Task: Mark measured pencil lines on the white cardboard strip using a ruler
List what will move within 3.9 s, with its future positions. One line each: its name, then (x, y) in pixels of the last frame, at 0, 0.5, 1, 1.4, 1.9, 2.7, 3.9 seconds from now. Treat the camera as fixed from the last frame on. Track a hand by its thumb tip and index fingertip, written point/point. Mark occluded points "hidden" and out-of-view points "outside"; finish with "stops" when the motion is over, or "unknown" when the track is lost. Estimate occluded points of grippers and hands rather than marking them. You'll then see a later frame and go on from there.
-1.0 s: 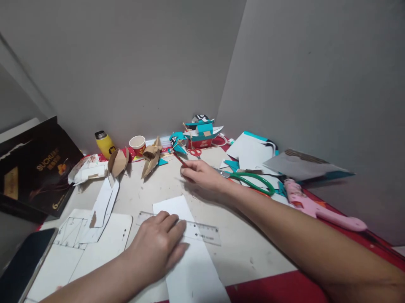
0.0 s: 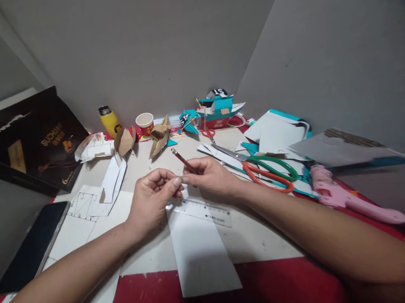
red pencil: (185, 162) (187, 160) (191, 149) (208, 195) (211, 185) (182, 175) (200, 154)
clear plastic ruler: (196, 209) (196, 209) (188, 207) (190, 203) (192, 192) (190, 193) (192, 196)
left hand: (186, 179)/(178, 183) (190, 185)/(184, 196) (209, 254)/(199, 211) (213, 250)/(200, 200) (212, 250)/(196, 205) (214, 255)/(197, 205) (220, 266)/(201, 209)
right hand: (177, 178)/(194, 182) (180, 175)/(193, 180) (187, 163)/(196, 172) (218, 214)/(205, 194) (219, 189)/(208, 184) (186, 180)/(183, 181) (190, 139)/(177, 166)

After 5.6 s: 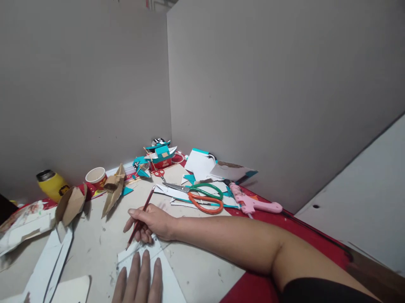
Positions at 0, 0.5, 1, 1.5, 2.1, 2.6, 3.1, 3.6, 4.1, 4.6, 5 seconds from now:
red pencil: (142, 215) (141, 215) (141, 217) (148, 211) (149, 208) (150, 207) (152, 203) (150, 205) (149, 206) (151, 204) (146, 211)
clear plastic ruler: hidden hidden (143, 256) (152, 254) stops
right hand: (129, 212)/(124, 232) (129, 211)/(125, 231) (128, 214)/(125, 231) (135, 206)/(131, 224) (137, 203)/(133, 221) (137, 202)/(134, 219) (140, 199)/(136, 214) (136, 201)/(136, 215) (135, 202)/(136, 217) (136, 202)/(137, 216) (133, 236)/(142, 232)

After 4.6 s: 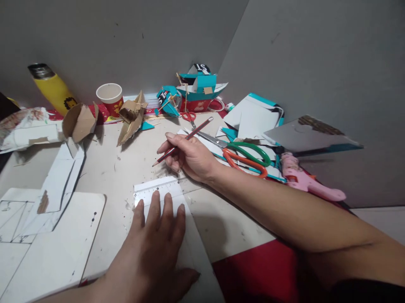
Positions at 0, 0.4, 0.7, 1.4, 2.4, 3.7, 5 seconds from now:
red pencil: (183, 141) (173, 149) (172, 150) (171, 152) (171, 152) (171, 151) (186, 147)
right hand: (163, 134)/(160, 152) (154, 173)/(163, 171) (151, 173)/(164, 171) (152, 174)/(163, 175) (153, 178)/(163, 178) (154, 175)/(163, 177) (155, 157)/(155, 164)

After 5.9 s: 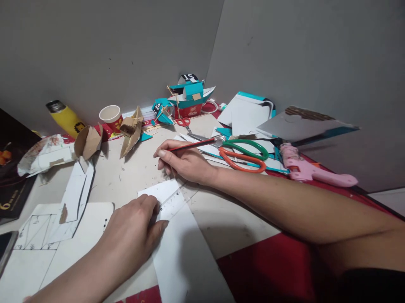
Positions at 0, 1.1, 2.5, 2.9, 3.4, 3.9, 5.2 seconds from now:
red pencil: (189, 146) (189, 150) (187, 148) (188, 149) (189, 148) (188, 150) (186, 154)
clear plastic ruler: (167, 202) (163, 207) (148, 195) (154, 203) (141, 194) (133, 174) (156, 219)
left hand: (159, 219)/(156, 219) (149, 234)/(153, 225) (148, 192)/(158, 204) (156, 198)/(169, 200) (146, 193)/(138, 196) (139, 184)/(132, 188) (155, 189)/(151, 194)
right hand: (157, 153)/(157, 159) (153, 155)/(156, 162) (150, 151)/(157, 157) (151, 154)/(155, 161) (159, 142)/(159, 152) (158, 143)/(159, 154) (149, 159)/(157, 164)

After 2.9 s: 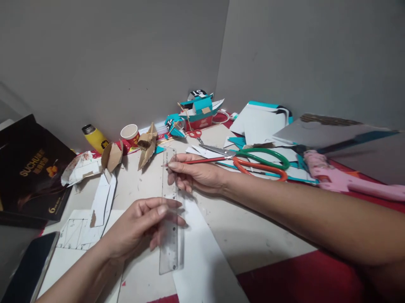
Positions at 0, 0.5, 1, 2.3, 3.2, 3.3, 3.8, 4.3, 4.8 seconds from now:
clear plastic ruler: (170, 210) (158, 203) (151, 184) (172, 226) (168, 236) (167, 235) (167, 227) stops
left hand: (172, 205)/(184, 208) (163, 202)/(156, 204) (156, 193)/(151, 196) (171, 197)/(168, 203) (171, 199)/(169, 206) stops
right hand: (166, 166)/(171, 172) (173, 154)/(173, 164) (172, 156)/(173, 165) (165, 171)/(172, 175) (165, 168)/(174, 173) (166, 168)/(174, 173) (166, 165)/(177, 172) (164, 168)/(177, 171) (166, 167)/(173, 172)

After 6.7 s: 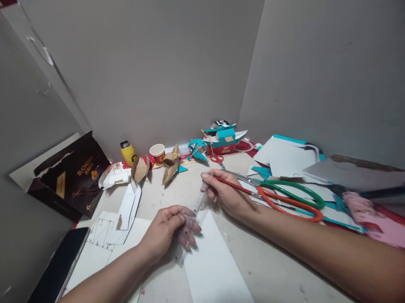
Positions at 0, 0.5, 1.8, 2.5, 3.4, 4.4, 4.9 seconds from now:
red pencil: (232, 184) (231, 195) (225, 190) (223, 194) (230, 198) (226, 192) (222, 197)
clear plastic ruler: (192, 221) (189, 230) (190, 216) (190, 220) (190, 227) (191, 228) (185, 218)
left hand: (191, 216)/(194, 218) (191, 209)/(190, 231) (187, 214)/(195, 215) (190, 210)/(194, 225) (190, 209)/(194, 226) (190, 211)/(185, 227) (181, 203)/(180, 226)
right hand: (200, 173)/(206, 182) (197, 179)/(200, 192) (194, 183)/(195, 190) (194, 185)/(197, 194) (193, 188)/(197, 196) (194, 185)/(198, 192) (190, 193)/(195, 201)

